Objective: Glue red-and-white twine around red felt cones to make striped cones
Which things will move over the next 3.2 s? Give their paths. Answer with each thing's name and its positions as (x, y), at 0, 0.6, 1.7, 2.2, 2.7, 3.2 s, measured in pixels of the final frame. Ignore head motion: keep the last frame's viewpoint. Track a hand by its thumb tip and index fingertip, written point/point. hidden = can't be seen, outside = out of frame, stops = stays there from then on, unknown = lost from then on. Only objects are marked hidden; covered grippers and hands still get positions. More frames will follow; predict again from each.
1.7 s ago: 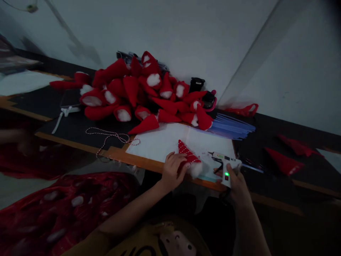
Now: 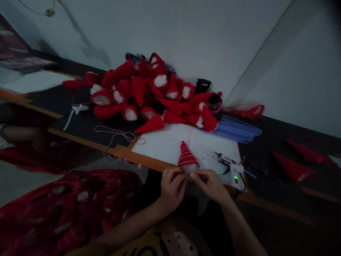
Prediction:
red felt cone wrapped in striped twine: (187, 157) (185, 156) (188, 156) (183, 158) (181, 157) (179, 157)
small dark thread snips: hidden (201, 167) (207, 167) (205, 166) (199, 168) (197, 173)
left hand: (184, 179)/(187, 177) (179, 164)/(181, 164) (187, 167)/(192, 163) (180, 165)/(179, 163) (183, 169)/(181, 167) (180, 172)/(181, 166)
right hand: (193, 176)/(196, 187) (194, 165)/(190, 160) (196, 165)/(196, 164) (196, 164)/(194, 162) (191, 166)/(195, 159) (190, 171)/(192, 163)

